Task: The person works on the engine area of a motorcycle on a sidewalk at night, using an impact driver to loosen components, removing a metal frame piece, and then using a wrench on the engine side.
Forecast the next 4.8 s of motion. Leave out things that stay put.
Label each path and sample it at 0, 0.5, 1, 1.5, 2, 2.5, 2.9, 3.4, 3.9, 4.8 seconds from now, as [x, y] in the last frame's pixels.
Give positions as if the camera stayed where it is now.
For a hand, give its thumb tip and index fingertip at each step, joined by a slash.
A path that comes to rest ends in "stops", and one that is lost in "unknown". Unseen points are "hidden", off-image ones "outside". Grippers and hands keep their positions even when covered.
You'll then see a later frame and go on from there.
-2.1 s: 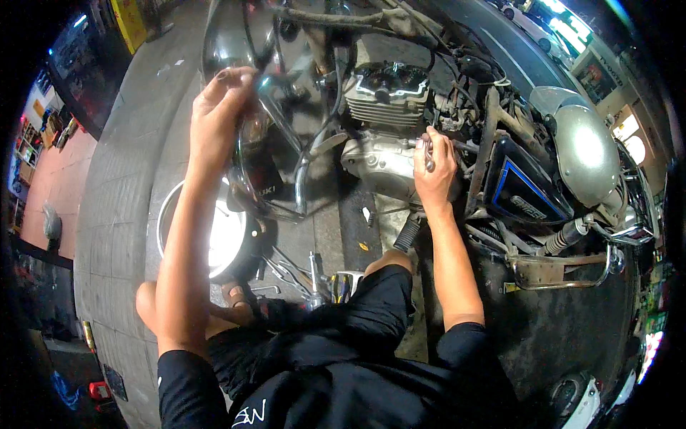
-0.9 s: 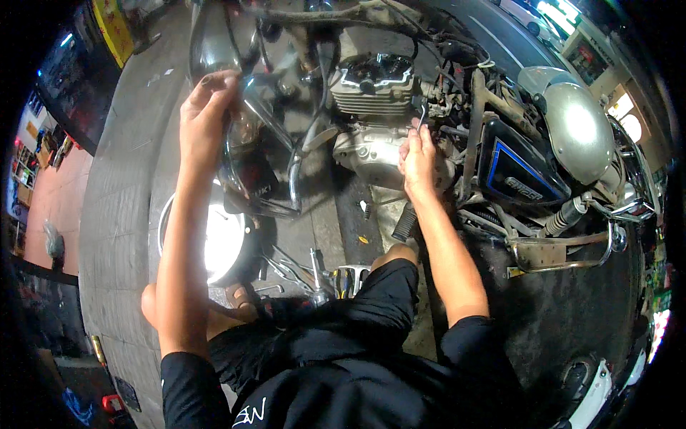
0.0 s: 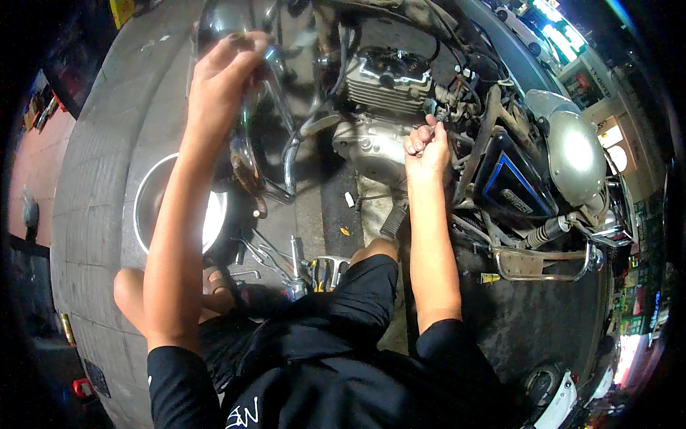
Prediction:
slim metal wrench: [432, 124] [437, 127] [442, 129] [442, 130] [445, 128] [443, 128] [444, 129] [437, 125] [433, 130] [408, 134]
left hand: [256, 48]/[266, 42] [257, 50]/[270, 43] [259, 49]/[270, 39] [255, 49]/[267, 42] [256, 48]/[268, 42] [258, 49]/[271, 42] [258, 49]/[270, 40] [254, 49]/[266, 42] [248, 51]/[259, 43] [233, 51]/[243, 42]
right hand: [441, 123]/[428, 118] [445, 121]/[431, 118] [441, 128]/[427, 125] [443, 130]/[429, 128] [441, 134]/[429, 133] [442, 130]/[428, 130] [448, 123]/[436, 122] [438, 131]/[424, 132] [438, 132]/[424, 134] [419, 136]/[419, 125]

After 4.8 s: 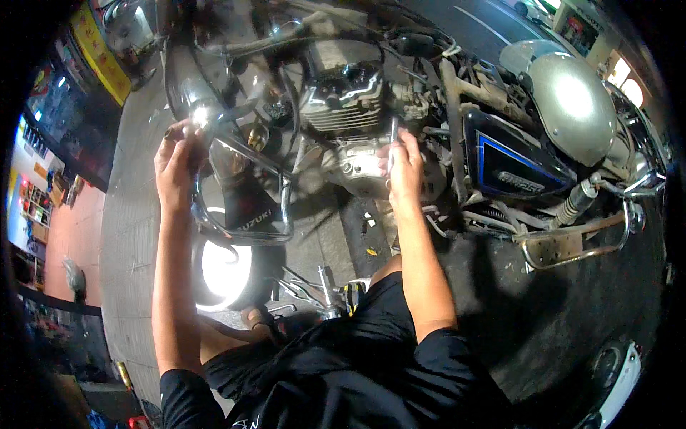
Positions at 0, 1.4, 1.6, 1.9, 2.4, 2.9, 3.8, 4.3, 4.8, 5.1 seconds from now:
slim metal wrench: [392, 143] [369, 204] [333, 258] [325, 263] [325, 255] [302, 234] [337, 255] stops
left hand: [184, 134]/[192, 121] [191, 102]/[202, 95] [194, 131]/[200, 123] [193, 133]/[201, 125] [192, 131]/[202, 124] [192, 132]/[203, 121] [222, 275]/[223, 263] [222, 282]/[223, 267] [220, 266]/[221, 253] [202, 244]/[202, 236]
right hand: [396, 143]/[395, 130] [343, 201]/[341, 207] [321, 258]/[324, 262] [322, 273]/[328, 274] [323, 261]/[327, 256] [316, 222]/[313, 223] [303, 276]/[307, 272] [319, 330]/[317, 319] [307, 290]/[309, 279] [378, 210]/[377, 203]

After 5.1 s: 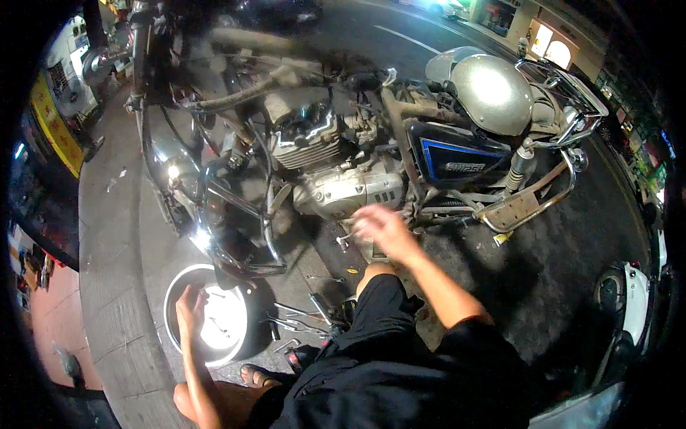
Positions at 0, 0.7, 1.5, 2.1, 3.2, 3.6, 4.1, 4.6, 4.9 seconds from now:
left hand: [203, 294]/[201, 286] [206, 209]/[202, 196] [216, 225]/[214, 215] [223, 220]/[221, 209] [212, 268]/[210, 256] [241, 299]/[242, 293] [271, 293]/[272, 286] [300, 310]/[304, 297] [287, 311]/[289, 298]
right hand: [360, 223]/[356, 218] [372, 95]/[379, 66] [370, 70]/[369, 55] [389, 67]/[393, 56] unknown

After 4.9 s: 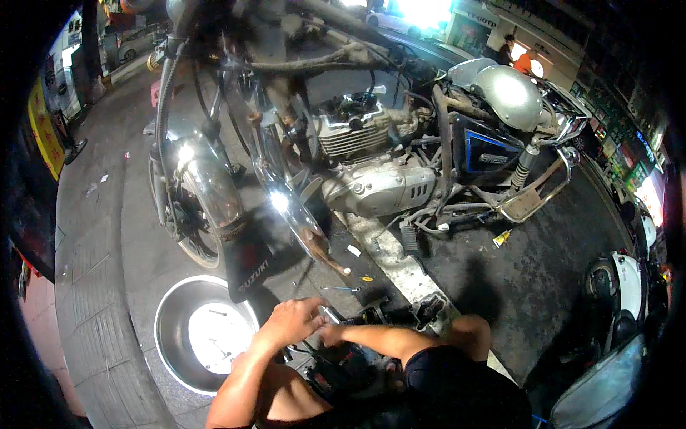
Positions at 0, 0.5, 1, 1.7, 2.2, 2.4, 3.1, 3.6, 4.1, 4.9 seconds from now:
long-handled needle-nose pliers: [307, 342] [307, 342] [309, 352] [334, 293] [421, 203] [441, 206] [451, 151] [458, 126] [449, 134] [449, 166]
left hand: [328, 320]/[327, 306] [327, 335]/[324, 320] [325, 343]/[323, 327] [335, 320]/[325, 300] [446, 208]/[439, 202] [468, 196]/[456, 192] [404, 77]/[416, 54] [413, 75]/[419, 54] [413, 75]/[421, 54] [438, 149]/[469, 131]
right hand: [328, 349]/[318, 337] [316, 349]/[316, 348] [319, 360]/[320, 355] [338, 310]/[344, 305] [438, 245]/[421, 221] [435, 230]/[417, 224] [453, 172]/[445, 173] [469, 154]/[473, 148] [449, 152]/[455, 150] [463, 138]/[464, 162]

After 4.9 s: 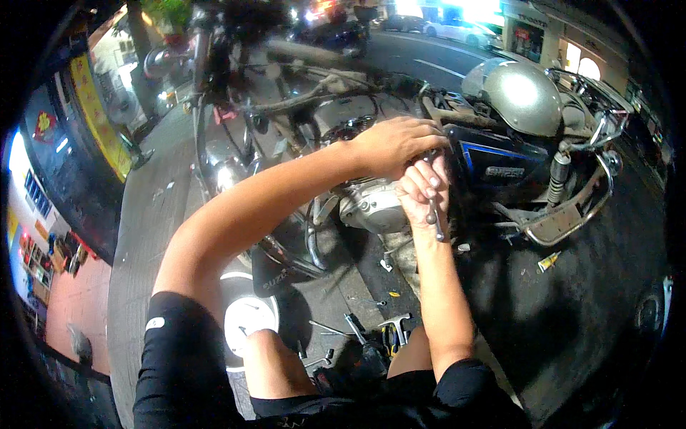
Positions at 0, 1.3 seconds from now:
long-handled needle-nose pliers: [433, 182] [459, 171]
left hand: [417, 166]/[447, 144] [447, 167]/[463, 155]
right hand: [448, 152]/[443, 177] [475, 199]/[468, 203]

